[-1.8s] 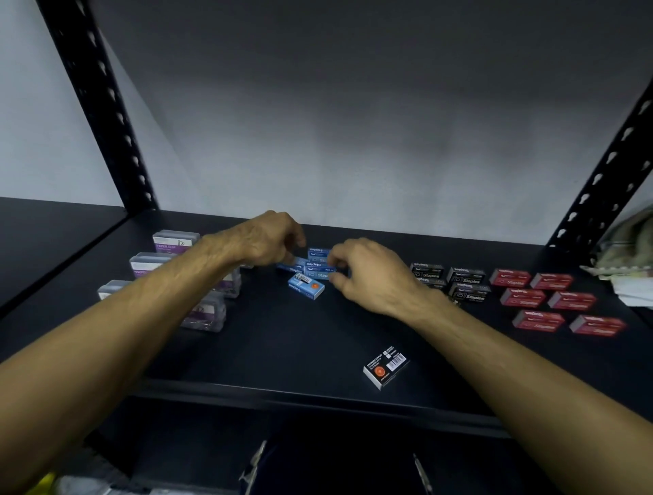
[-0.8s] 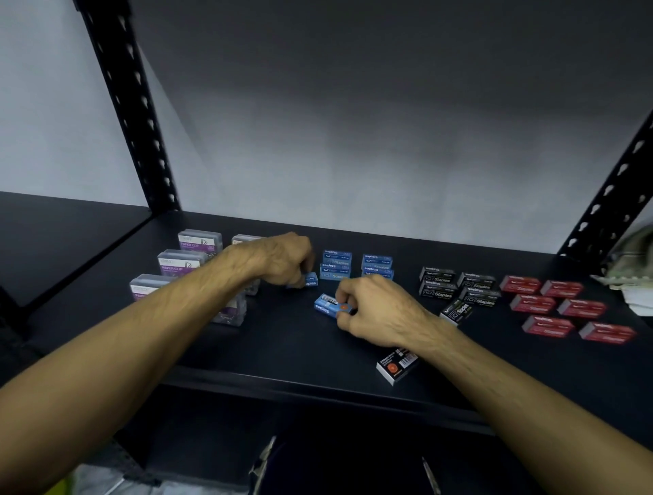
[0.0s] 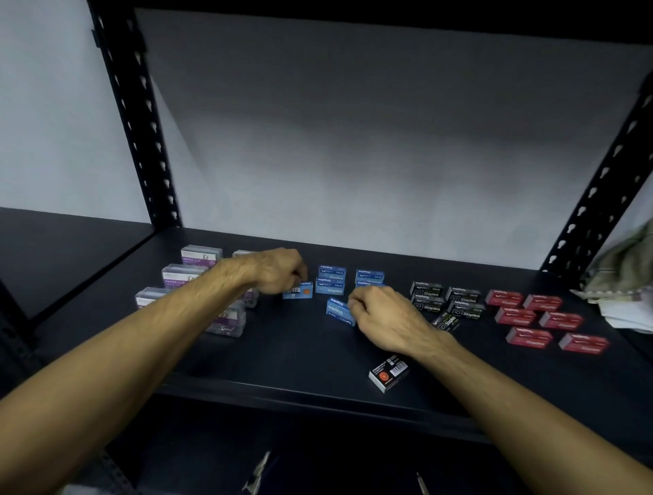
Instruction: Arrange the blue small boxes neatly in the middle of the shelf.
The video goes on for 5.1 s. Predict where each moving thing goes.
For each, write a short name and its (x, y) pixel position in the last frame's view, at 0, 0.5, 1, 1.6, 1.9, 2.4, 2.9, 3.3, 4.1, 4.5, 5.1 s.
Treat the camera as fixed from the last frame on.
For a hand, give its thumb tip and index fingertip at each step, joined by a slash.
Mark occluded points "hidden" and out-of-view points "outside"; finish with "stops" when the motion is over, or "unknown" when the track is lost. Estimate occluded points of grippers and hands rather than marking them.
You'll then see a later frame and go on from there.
small blue staple box: (299, 292) (300, 304) (304, 306) (302, 306) (308, 306) (318, 308) (315, 309) (309, 310) (330, 300) stops
small blue staple box: (341, 311) (344, 314) (351, 318) (361, 316) (363, 315) (364, 315) (362, 312) (349, 318) (366, 303) (373, 306) (373, 306)
left hand: (296, 278)/(302, 284) (292, 297)/(301, 301) (295, 314)/(311, 295) (294, 309)/(308, 300) (304, 309)/(308, 304) (315, 309)/(329, 295) (311, 312)/(317, 301) (308, 311)/(312, 301) (329, 299)/(334, 289) (341, 292)/(340, 275) (407, 358)/(396, 332)
right hand: (351, 298)/(354, 314) (350, 309)/(350, 309) (358, 318)/(358, 314) (362, 311)/(363, 311) (360, 321)/(357, 316) (364, 323)/(359, 317) (365, 322)/(348, 289) (354, 319)/(349, 306) (370, 304)/(366, 294) (384, 305)/(384, 290) (449, 329)/(436, 312)

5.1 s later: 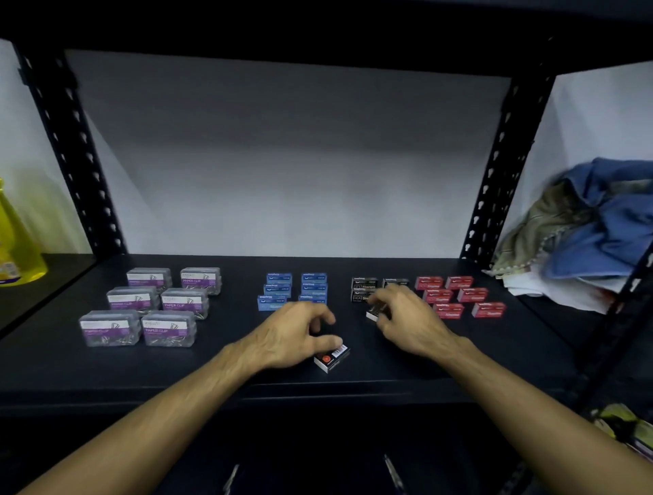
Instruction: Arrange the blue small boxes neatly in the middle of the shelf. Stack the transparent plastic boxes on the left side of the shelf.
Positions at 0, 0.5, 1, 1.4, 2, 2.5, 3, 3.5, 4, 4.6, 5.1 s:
small black staple box: (332, 356) (339, 344) (344, 336) (349, 333) (356, 324) (353, 325) (355, 319) (370, 309) (373, 308) (368, 308) (364, 308)
small black staple box: (375, 311) (377, 314) (382, 320) (392, 324) (394, 323) (395, 326) (397, 322) (397, 312) (398, 310) (408, 308) (408, 308)
left hand: (343, 339)/(335, 320) (350, 352)/(344, 336) (352, 349)/(352, 328) (358, 343)/(359, 326) (359, 317)/(359, 321) (356, 311)/(360, 308) (357, 321)/(359, 316) (366, 310)/(367, 302) (371, 307)/(371, 294) (275, 280)/(276, 269) (129, 302)/(132, 290)
right hand: (380, 312)/(369, 299) (393, 320)/(374, 301) (392, 321)/(377, 296) (392, 327)/(391, 312) (392, 332)/(395, 316) (399, 335)/(395, 316) (405, 323)/(396, 312) (412, 307)/(399, 299) (409, 309)/(398, 297) (305, 292)/(304, 274) (163, 310)/(163, 289)

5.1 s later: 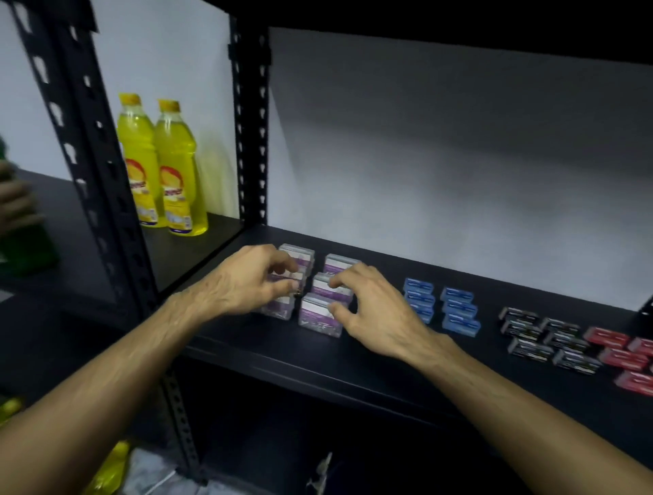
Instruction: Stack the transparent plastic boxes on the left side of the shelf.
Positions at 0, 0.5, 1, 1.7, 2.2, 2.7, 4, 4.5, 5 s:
clear paper clip box with purple label: (280, 305) (274, 302) (291, 301) (290, 300) (290, 300) (289, 302) (293, 297) stops
clear paper clip box with purple label: (320, 315) (315, 314) (325, 311) (331, 311) (331, 311) (328, 311) (331, 304) stops
left hand: (298, 282)/(297, 270) (272, 304)/(283, 281) (291, 300)/(302, 279) (287, 252)/(288, 253) (299, 269)/(306, 269) (305, 297)/(306, 265) (302, 283)/(311, 250) (297, 242)/(300, 240) (307, 252)/(312, 254)
right hand: (329, 298)/(328, 276) (321, 309)/(320, 289) (328, 304)/(327, 282) (338, 265)/(333, 259) (341, 277)/(330, 274) (325, 312)/(328, 270) (325, 300)/(331, 267) (346, 251)/(346, 242) (344, 265)/(335, 255)

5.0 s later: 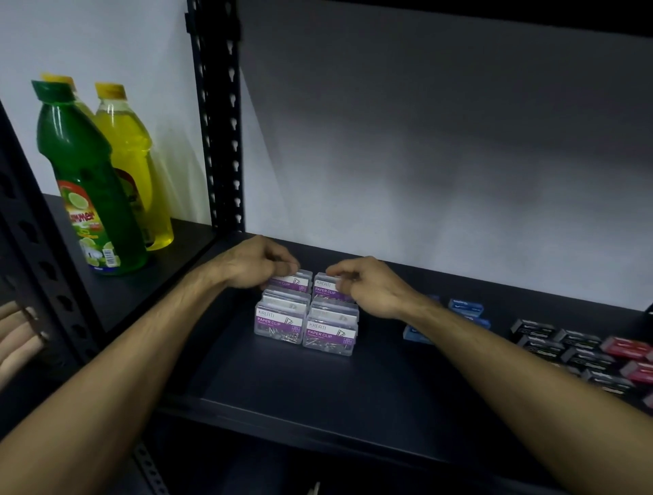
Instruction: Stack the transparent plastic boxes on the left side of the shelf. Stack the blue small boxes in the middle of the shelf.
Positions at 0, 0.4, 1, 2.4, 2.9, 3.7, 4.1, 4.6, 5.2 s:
small blue staple box: hidden hidden hidden hidden hidden (430, 336) (429, 353) stops
small blue staple box: (414, 335) (414, 335) (414, 335) (414, 335) (434, 338) (464, 342) (456, 357) stops
clear paper clip box with purple label: (335, 308) (335, 308) (333, 307) (334, 310) (352, 314) stops
clear paper clip box with purple label: (330, 287) (331, 294) (332, 294) (333, 293) (350, 296) stops
left hand: (295, 267)/(300, 269) (298, 276)/(304, 277) (308, 285)/(306, 269) (285, 335)/(310, 268) (382, 275)/(372, 235) (428, 336)/(433, 327) (434, 350)/(436, 341) (437, 352)/(439, 342) (438, 356)/(440, 339)
right hand: (339, 281)/(327, 269) (341, 286)/(327, 278) (317, 344)/(325, 278) (326, 346)/(327, 273) (377, 320)/(382, 265) (487, 347)/(471, 328) (479, 356)/(463, 345) (475, 359)/(462, 346) (473, 361)/(461, 345)

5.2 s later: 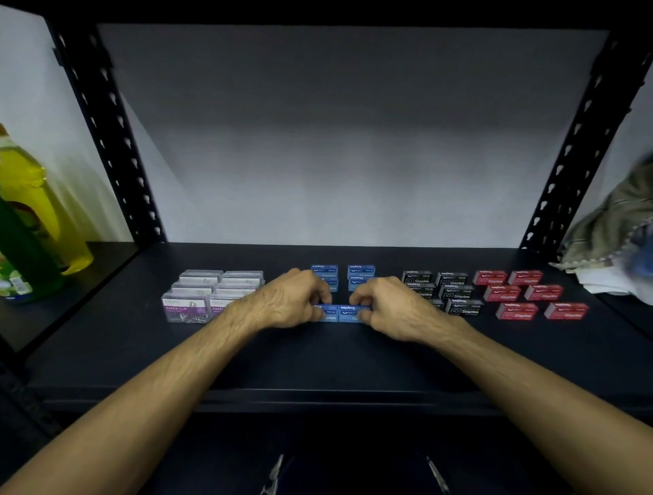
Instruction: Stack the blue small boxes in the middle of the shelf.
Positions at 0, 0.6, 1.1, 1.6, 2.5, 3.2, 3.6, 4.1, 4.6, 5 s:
small blue staple box: (330, 284) (330, 284) (328, 284) (328, 295) (327, 299) (326, 301) (326, 303) (326, 302) stops
small blue staple box: (356, 284) (356, 284) (354, 286) (350, 295) (351, 300) stops
left hand: (326, 312)/(330, 299) (326, 272)/(328, 270) (328, 278)/(331, 277) (329, 290)/(333, 288) (329, 295)/(334, 296) (331, 315)/(336, 299) (329, 316)/(335, 304) (329, 315)/(334, 303) (335, 284)/(326, 280) (331, 263)/(334, 258)
right hand: (356, 310)/(349, 300) (365, 274)/(359, 266) (362, 278)/(352, 277) (358, 285)/(347, 285) (358, 288)/(347, 294) (349, 322)/(345, 302) (351, 316)/(345, 307) (350, 316)/(345, 307) (345, 298)/(348, 278) (359, 261)/(352, 249)

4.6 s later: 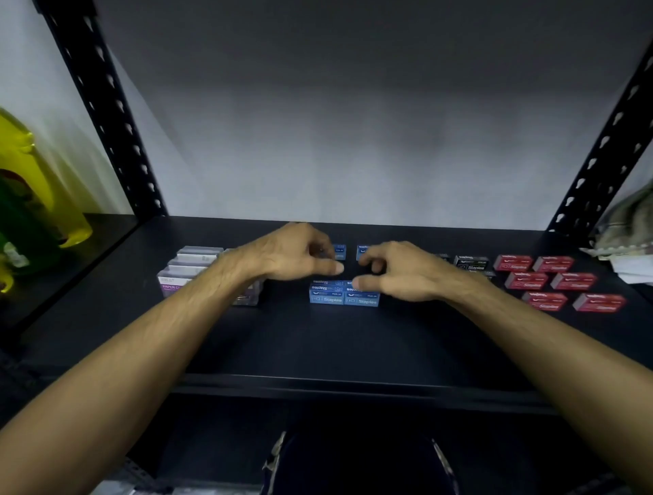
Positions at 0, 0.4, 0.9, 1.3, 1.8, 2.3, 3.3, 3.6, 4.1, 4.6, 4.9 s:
small blue staple box: (339, 251) (335, 252) (335, 253) (333, 262) (331, 275) (323, 278) (326, 277) (326, 277) (328, 277) (328, 276) hidden
small blue staple box: (362, 250) (366, 251) (361, 253) (357, 262) (357, 275) (356, 276) (353, 277) (351, 277) (354, 278) (354, 277) (363, 279)
left hand: (342, 266)/(333, 261) (339, 242)/(342, 237) (338, 245)/(341, 248) (338, 254)/(341, 257) (339, 269)/(342, 273) (346, 272)/(342, 278) (326, 301)/(333, 280) (326, 300)/(333, 280) (326, 299)/(333, 279) (329, 302)/(336, 272) (362, 270)/(357, 238)
right hand: (352, 281)/(357, 260) (369, 242)/(362, 228) (367, 246)/(357, 243) (362, 253)/(349, 253) (366, 266)/(348, 271) (347, 275)/(348, 274) (353, 305)/(347, 284) (353, 305)/(347, 283) (351, 304)/(347, 282) (353, 305)/(349, 280) (367, 291)/(367, 252)

